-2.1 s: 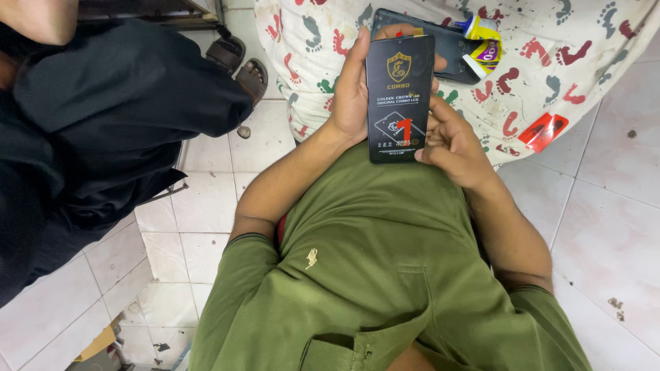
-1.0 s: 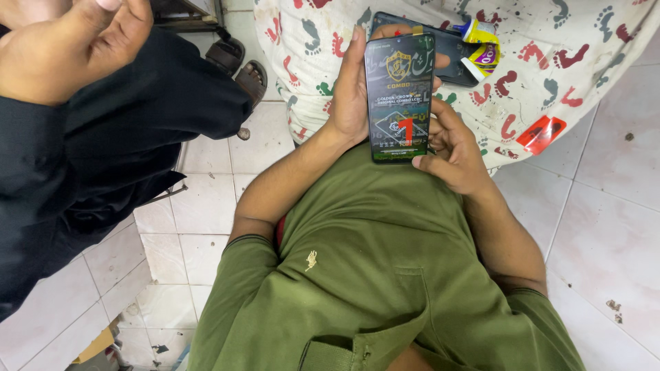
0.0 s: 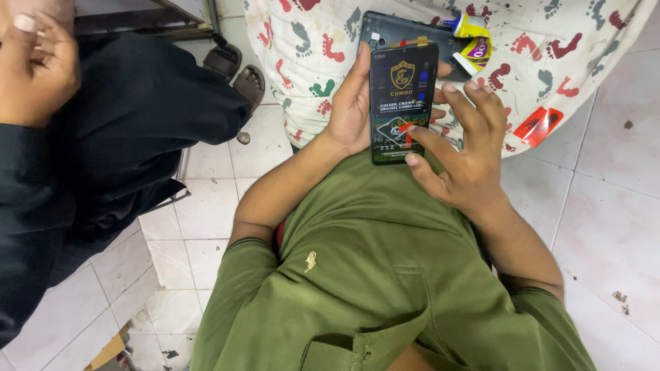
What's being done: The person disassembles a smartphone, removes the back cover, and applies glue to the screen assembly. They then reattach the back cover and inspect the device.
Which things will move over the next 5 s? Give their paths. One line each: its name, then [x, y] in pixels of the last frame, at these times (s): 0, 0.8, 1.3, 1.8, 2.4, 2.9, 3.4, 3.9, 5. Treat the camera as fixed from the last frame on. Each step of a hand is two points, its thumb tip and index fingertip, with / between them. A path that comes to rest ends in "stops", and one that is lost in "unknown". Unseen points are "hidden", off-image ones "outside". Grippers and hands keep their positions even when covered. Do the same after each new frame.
smartphone: [402, 104] [396, 99] [392, 98] [389, 97] [387, 96] [389, 96] [389, 95] [387, 95] [381, 100]
printed screen protector film: [402, 104] [396, 99] [392, 98] [389, 97] [387, 96] [389, 96] [389, 95] [387, 95] [381, 100]
left hand: [359, 46]/[428, 55] [350, 46]/[412, 45] [345, 41]/[412, 42] [341, 39]/[411, 41] [338, 37]/[407, 38] [340, 37]/[411, 41] [339, 36]/[411, 35] [337, 35]/[408, 38] [336, 22]/[408, 22]
right hand: [407, 155]/[415, 130] [414, 114]/[424, 68] [410, 126]/[423, 89] [422, 127]/[433, 87] [413, 134]/[419, 105] [396, 131]/[399, 104] [422, 154]/[426, 131] [393, 169]/[396, 150] [392, 169]/[388, 150]

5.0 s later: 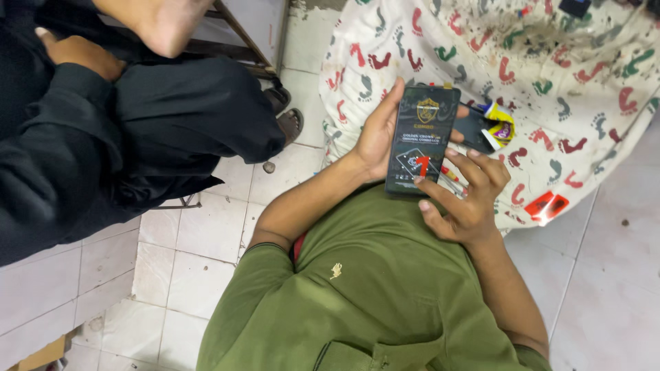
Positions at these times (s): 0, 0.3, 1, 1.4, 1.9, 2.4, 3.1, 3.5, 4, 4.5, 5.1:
smartphone: [421, 141] [420, 131] [407, 129] [406, 127] [409, 125] [414, 125] [407, 126] [403, 127] [399, 126] stops
printed screen protector film: [421, 141] [420, 131] [407, 129] [406, 127] [409, 125] [414, 125] [407, 126] [403, 127] [399, 126] stops
left hand: [395, 78]/[452, 87] [389, 68]/[451, 80] [370, 70]/[434, 69] [367, 68]/[432, 73] [368, 70]/[436, 74] [361, 84]/[426, 74] [353, 92]/[410, 78] [351, 95]/[404, 79] [348, 93]/[401, 78] [349, 90]/[401, 78] [349, 83]/[415, 80]
right hand: [420, 200]/[420, 183] [419, 189]/[424, 168] [404, 202]/[395, 180] [426, 194]/[424, 172] [422, 207]/[418, 187] [421, 205]/[430, 182] [395, 185]/[405, 158] [390, 184]/[400, 159] [392, 190]/[401, 166] [387, 183]/[398, 154] [388, 195]/[397, 173]

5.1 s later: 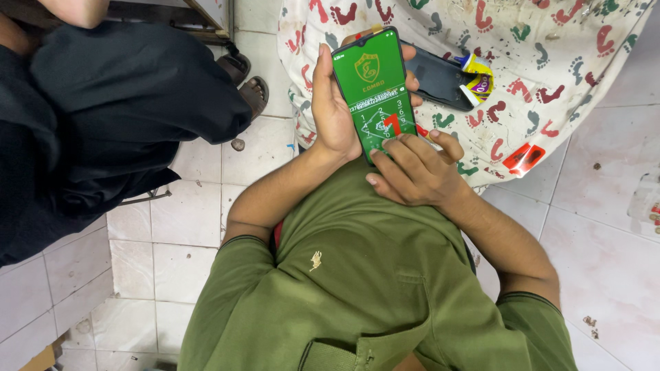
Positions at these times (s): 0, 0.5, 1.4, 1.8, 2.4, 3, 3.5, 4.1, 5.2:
smartphone: [375, 96] [386, 103] [387, 114] [344, 81] [339, 77] [340, 74] [369, 95] [385, 112] [392, 107]
printed screen protector film: [375, 96] [386, 103] [387, 114] [361, 153] [369, 149] [369, 152] [369, 95] [385, 112] [392, 107]
left hand: [318, 50]/[393, 44] [334, 54]/[398, 45] [359, 49]/[413, 70] [297, 23]/[355, 20] [279, 33]/[336, 11] [280, 27]/[355, 21] [317, 39]/[384, 40] [387, 75]/[407, 76] [387, 71]/[405, 67]
right hand: [368, 175]/[377, 151] [366, 165]/[376, 138] [394, 114]/[402, 110] [386, 198]/[390, 191] [394, 186]/[396, 179] [398, 192]/[403, 182] [388, 160]/[393, 146] [427, 130]/[423, 119] [419, 141]/[418, 117]

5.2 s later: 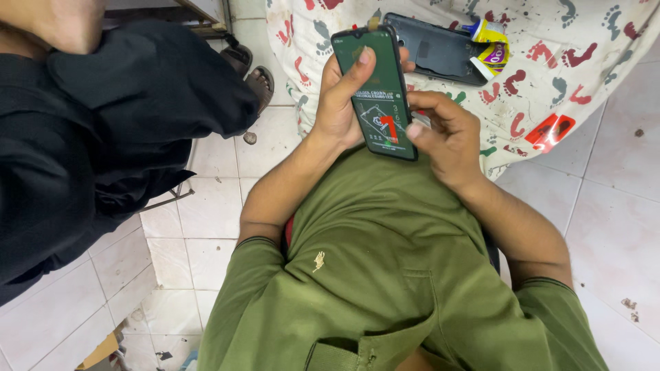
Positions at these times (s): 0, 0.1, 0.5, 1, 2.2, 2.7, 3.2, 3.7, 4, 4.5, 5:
smartphone: [376, 93] [373, 89] [361, 74] [295, 59] [305, 56] stops
blue phone back cover: [435, 49] [435, 49] [435, 49] [435, 49] [435, 49] [435, 49] [435, 49] [435, 49] [399, 43] stops
SIM card tray: [379, 47] [379, 47] [379, 47] [379, 47] [379, 47] [379, 47] [379, 47] [379, 47] [375, 67] [365, 67] [365, 67]
left hand: [364, 54]/[388, 45] [359, 51]/[383, 38] [325, 43]/[386, 23] [230, 31]/outside [240, 27]/outside [242, 29]/outside [238, 27]/outside stops
right hand: [408, 128]/[406, 101] [402, 133]/[405, 101] [364, 140]/[370, 101] [424, 79]/[428, 64] [393, 62]/[396, 42] [395, 42]/[388, 37] [397, 78]/[402, 76] [383, 78]/[385, 42] [383, 93]/[387, 59] [380, 92]/[381, 57] [394, 83]/[382, 65]

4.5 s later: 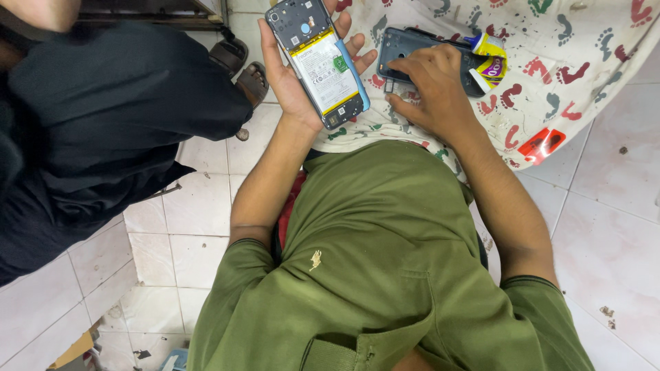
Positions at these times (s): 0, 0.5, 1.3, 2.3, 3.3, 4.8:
smartphone: [318, 62] [318, 60] [318, 61] [321, 63] [345, 66] [378, 87]
blue phone back cover: [425, 58] [428, 60] [428, 51] [435, 52] [464, 57] [403, 78]
left hand: [257, 26]/[335, 2] [256, 26]/[334, 0] [258, 28]/outside [263, 30]/[340, 2] [289, 30]/[366, 3] [360, 63]/[402, 25]
right hand: [388, 101]/[392, 67] [404, 93]/[394, 74] [413, 72]/[416, 66] [421, 80]/[402, 59] [486, 56]/[490, 36] [410, 139]/[416, 106]

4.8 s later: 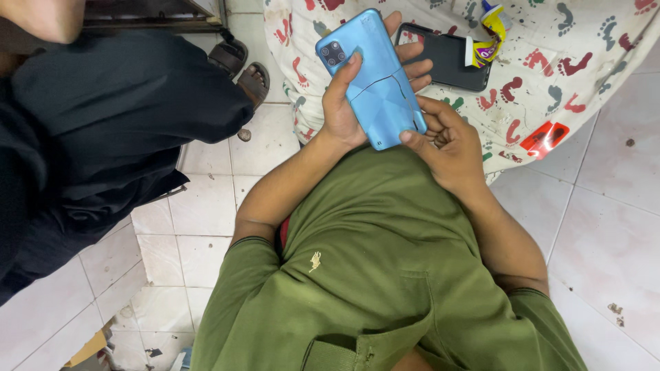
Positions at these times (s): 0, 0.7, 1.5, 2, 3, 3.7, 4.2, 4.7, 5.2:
smartphone: [371, 82] [374, 79] [374, 84] [381, 98] [417, 145] [426, 139] [427, 149] [420, 145] [397, 106]
blue phone back cover: [370, 80] [373, 77] [373, 82] [380, 97] [417, 148] [426, 142] [427, 152] [420, 148] [396, 108]
left hand: [351, 59]/[395, 18] [350, 60]/[392, 25] [364, 65]/[405, 42] [391, 89]/[422, 80] [418, 164]/[430, 150] [423, 154]/[438, 119] [415, 163]/[426, 140] [410, 163]/[421, 146] [413, 104]/[415, 85]
right hand: [405, 136]/[412, 101] [411, 133]/[419, 93] [427, 119]/[422, 95] [421, 134]/[423, 108] [447, 147]/[444, 128] [428, 144]/[441, 127] [444, 159]/[441, 136] [450, 160]/[443, 129] [424, 125]/[435, 106]

